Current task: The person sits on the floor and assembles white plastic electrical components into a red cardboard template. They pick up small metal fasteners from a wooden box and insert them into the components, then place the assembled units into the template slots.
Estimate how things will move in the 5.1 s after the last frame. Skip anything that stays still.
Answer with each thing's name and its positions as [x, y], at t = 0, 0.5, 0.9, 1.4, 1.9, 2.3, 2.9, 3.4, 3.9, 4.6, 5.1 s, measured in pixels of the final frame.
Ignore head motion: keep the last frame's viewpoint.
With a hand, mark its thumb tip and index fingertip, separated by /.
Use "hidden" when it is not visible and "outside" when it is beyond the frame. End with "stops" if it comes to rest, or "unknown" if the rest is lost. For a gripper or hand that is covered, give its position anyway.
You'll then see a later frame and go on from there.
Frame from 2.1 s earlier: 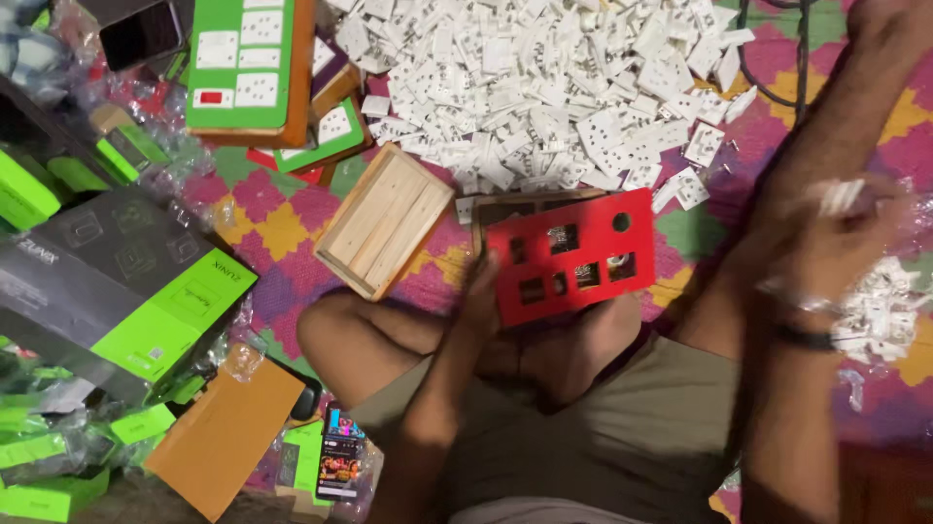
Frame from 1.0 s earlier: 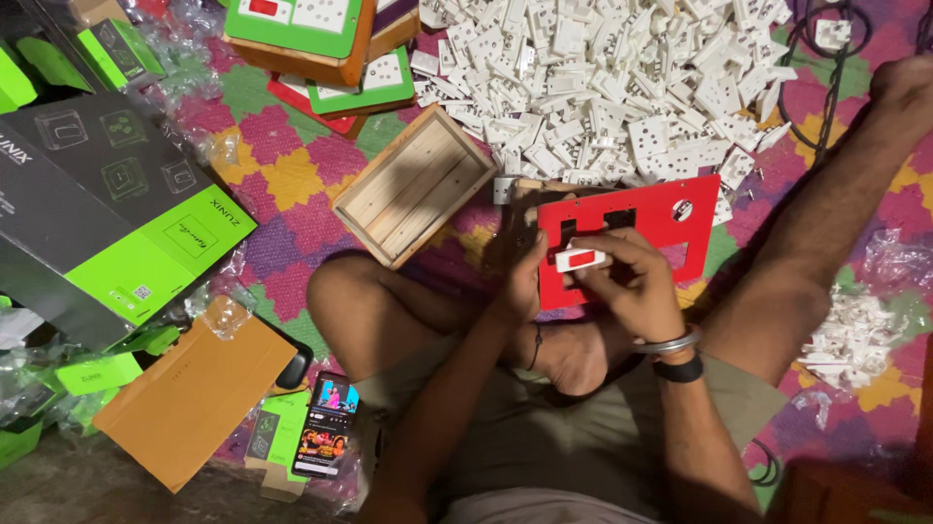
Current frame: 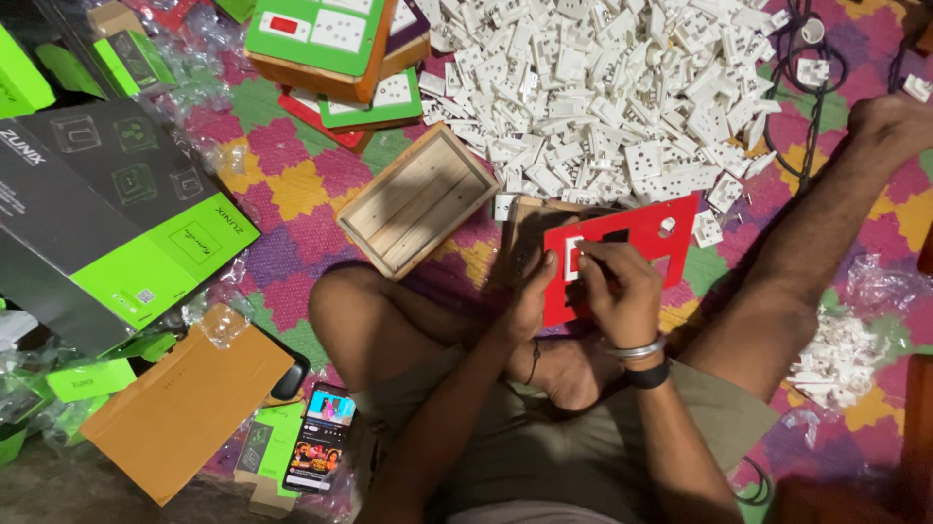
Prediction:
red faceplate with cutouts: [621, 253] [595, 235] [541, 196] [560, 200] [590, 215] [599, 200] [591, 195] [564, 195] [564, 198] [602, 226] [605, 234]
white indicator module with red lens: [574, 258] [539, 234] [477, 216] [501, 212] [532, 223] [542, 205] [537, 209] [507, 203] [511, 203] [550, 227] [554, 233]
left hand: [553, 253]/[569, 225] [531, 234]/[545, 228] [478, 223]/[473, 201] [504, 212]/[497, 186] [526, 227]/[539, 214] [547, 221]/[559, 222] [530, 212]/[535, 205] [504, 198]/[515, 186] [508, 207]/[510, 190] [549, 233]/[553, 199] [556, 241]/[560, 204]
right hand: [584, 260]/[583, 245] [585, 264]/[586, 259] [595, 280]/[595, 257] [612, 254]/[616, 240] [559, 249]/[552, 242] [560, 229]/[557, 231] [567, 232]/[575, 241] [607, 250]/[611, 243] [631, 243]/[633, 250] [577, 233]/[568, 223] [564, 226]/[565, 219]

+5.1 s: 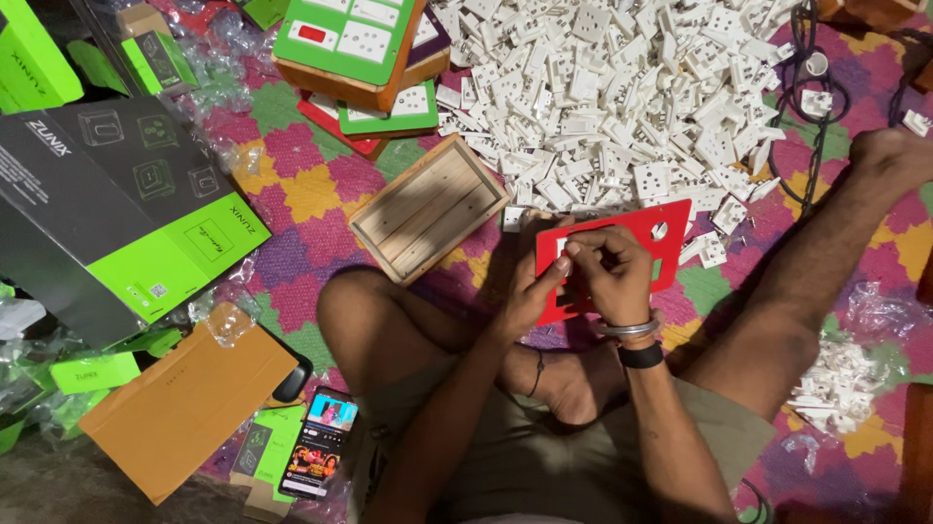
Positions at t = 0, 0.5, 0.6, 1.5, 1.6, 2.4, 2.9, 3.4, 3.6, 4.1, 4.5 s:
red faceplate with cutouts: [612, 255] [590, 243] [581, 229] [667, 225] [663, 226] [520, 147] [522, 150] [548, 162] [556, 164] [551, 167] [545, 170]
white indicator module with red lens: [563, 252] [538, 243] [527, 234] [589, 247] [588, 248] [506, 221] [510, 224] [532, 231] stops
left hand: [565, 260]/[569, 224] [541, 242]/[551, 220] [528, 239]/[543, 221] [556, 256]/[564, 231] [560, 259]/[579, 238] [510, 239]/[491, 215] [515, 240]/[498, 217] [531, 251]/[517, 224] [537, 256]/[526, 231] [538, 256]/[523, 230] [535, 256]/[516, 231]
right hand: [573, 245]/[574, 239] [603, 257]/[613, 269] [613, 265]/[624, 270] [709, 248]/[742, 235] [701, 247]/[732, 232] [558, 278]/[565, 273] [542, 285]/[547, 283] [558, 247]/[553, 250] [558, 244]/[553, 244] [557, 244]/[555, 245] [559, 244]/[562, 243]

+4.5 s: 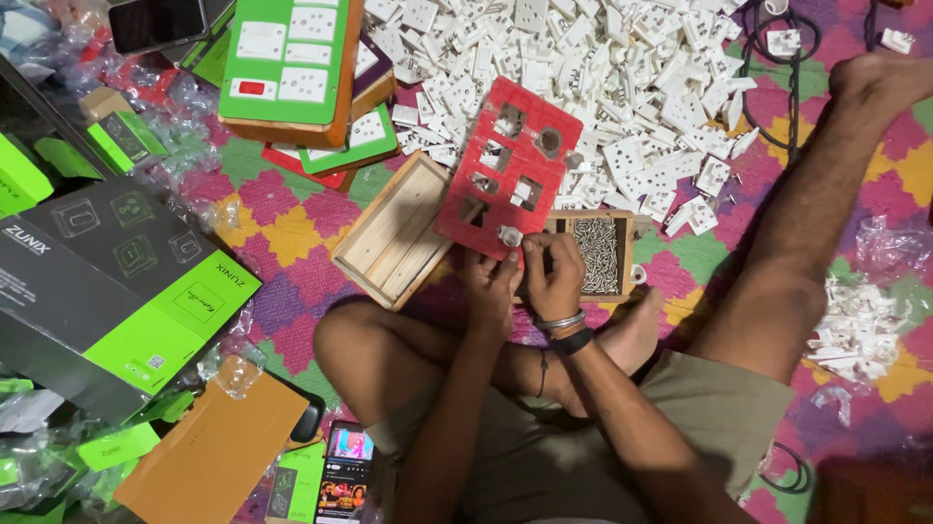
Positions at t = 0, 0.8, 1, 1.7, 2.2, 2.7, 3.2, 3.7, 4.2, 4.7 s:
red faceplate with cutouts: [509, 170] [514, 170] [507, 171] [501, 160] [498, 167] [546, 171] [549, 177] [553, 179] stops
white indicator module with red lens: [510, 236] [512, 235] [505, 235] [501, 226] [499, 230] [531, 245] [535, 248] hidden hidden hidden
left hand: [514, 256]/[492, 234] [514, 258]/[496, 232] [511, 255]/[493, 229] [505, 247]/[480, 218] [503, 248]/[484, 224] [529, 261]/[520, 236] stops
right hand: [530, 243]/[533, 242] [527, 257]/[538, 247] [518, 272]/[525, 250] [527, 273]/[537, 272] [535, 268]/[537, 269] [531, 236]/[531, 233] [533, 239]/[535, 235] [524, 247]/[531, 245] stops

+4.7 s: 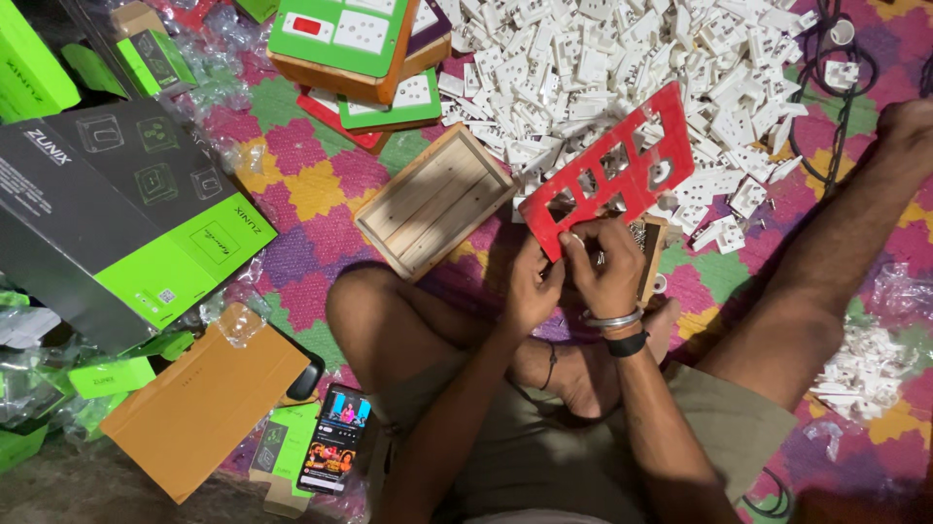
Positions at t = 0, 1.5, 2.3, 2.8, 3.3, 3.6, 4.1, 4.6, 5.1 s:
red faceplate with cutouts: [608, 170] [607, 172] [609, 177] [591, 168] [545, 154] [540, 151] [549, 153] [590, 168] [599, 170]
white indicator module with red lens: hidden hidden hidden [562, 235] [533, 223] [531, 219] [537, 224] [565, 241] [568, 244]
left hand: [563, 258]/[562, 222] [565, 263]/[562, 231] [559, 257]/[556, 228] [553, 249]/[550, 226] [531, 241]/[521, 217] [530, 240]/[520, 218] [534, 241]/[523, 217] [559, 256]/[556, 235] [561, 259]/[558, 230]
right hand: [568, 233]/[580, 232] [577, 237]/[582, 234] [570, 239]/[578, 239] [603, 253]/[606, 245] [607, 265]/[610, 262] [559, 278]/[561, 249] [553, 282]/[554, 278] [575, 232]/[572, 227] [572, 234]/[575, 230]

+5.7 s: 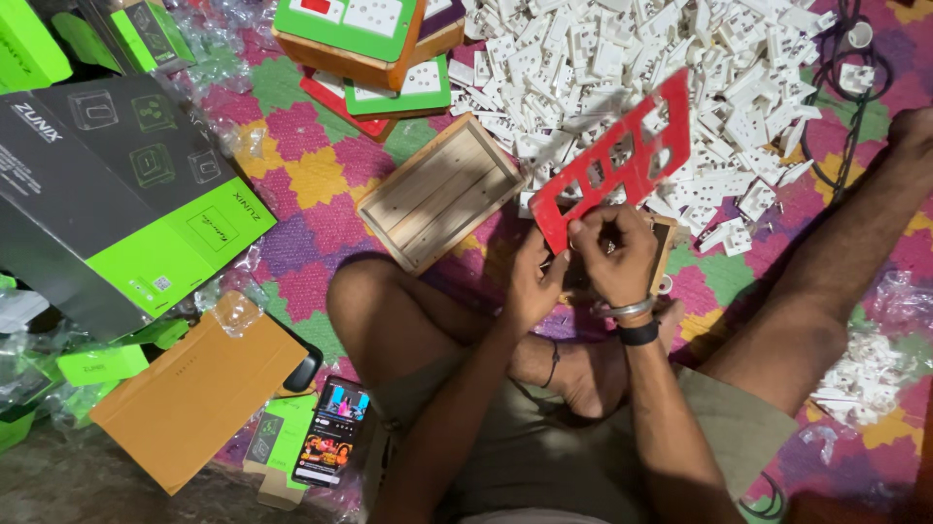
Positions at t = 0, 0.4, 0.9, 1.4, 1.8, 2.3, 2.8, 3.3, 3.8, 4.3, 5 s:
red faceplate with cutouts: [614, 162] [623, 168] [627, 225] [632, 217] [558, 146] [519, 141] [531, 146] [574, 172] [603, 195] [615, 214] [590, 188]
white indicator module with red lens: [577, 233] [580, 232] [586, 231] [553, 216] [472, 168] [446, 164] [466, 162] [515, 175] [545, 193] [560, 205] [534, 172]
white switch module: hidden hidden hidden hidden hidden hidden [676, 104] [680, 191] [599, 223] [614, 189] [574, 166]
left hand: [569, 253]/[567, 221] [571, 257]/[567, 231] [567, 246]/[573, 231] [526, 220]/[553, 211] [451, 185]/[486, 164] [420, 174]/[454, 150] [438, 168]/[468, 149] [490, 175]/[500, 157] [519, 198]/[532, 181] [534, 202]/[552, 186] [510, 172]/[522, 160]
right hand: [590, 213]/[599, 218] [595, 217]/[608, 223] [657, 247]/[648, 236] [626, 268]/[627, 242] [691, 229]/[683, 229] [659, 106]/[672, 85] [663, 95]/[679, 78] [671, 212]/[693, 165] [599, 234]/[615, 184] [598, 202]/[620, 175] outside

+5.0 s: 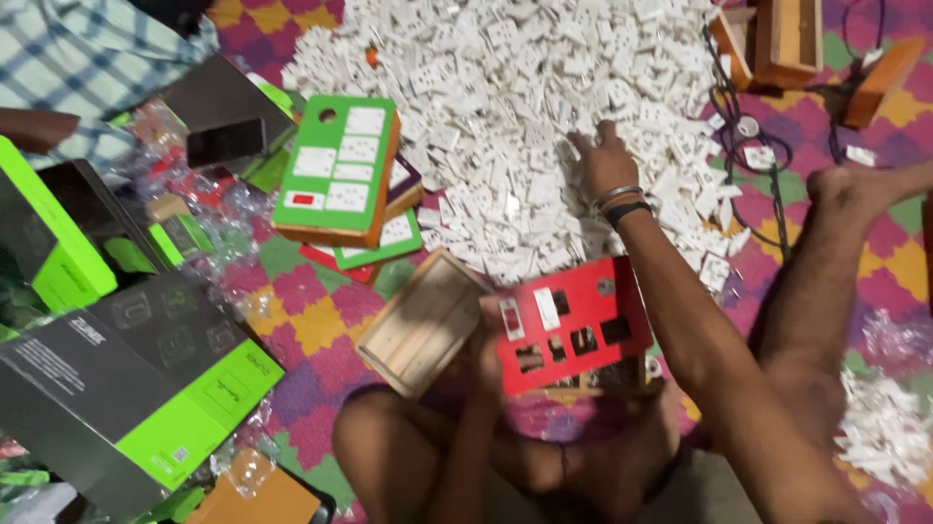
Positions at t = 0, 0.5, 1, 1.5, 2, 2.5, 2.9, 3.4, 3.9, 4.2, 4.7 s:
red faceplate with cutouts: [566, 325] [550, 332] [574, 342] [574, 346] [574, 344] [536, 317] [541, 321] [552, 326] [569, 342] stops
white indicator module with red lens: [512, 319] [498, 331] [518, 343] [522, 342] [520, 341] [476, 331] [486, 329] [497, 330] [520, 342] stops
white switch module: [547, 307] [532, 317] [556, 331] [559, 333] [558, 331] [510, 311] [521, 311] [533, 315] [555, 330] stops
white switch module: hidden [604, 264] [581, 327] [571, 325] [572, 326] [524, 305] [536, 306] [549, 310] [571, 325] stops
left hand: [489, 324]/[500, 308] [480, 327]/[501, 315] [493, 341]/[514, 329] [495, 342]/[518, 328] [494, 341]/[518, 331] [449, 335]/[467, 319] [460, 335]/[474, 318] [470, 338]/[490, 319] [495, 342]/[511, 321] [496, 343]/[514, 323] [501, 343]/[522, 325]
right hand: [590, 166]/[576, 141] [593, 269]/[615, 253] [575, 333]/[592, 320] [574, 329]/[582, 322] [587, 325]/[592, 321] [599, 395]/[600, 379] [600, 386]/[603, 375] [598, 369]/[596, 361] [581, 347]/[578, 341] [582, 346]/[580, 345] [584, 348]/[587, 350]

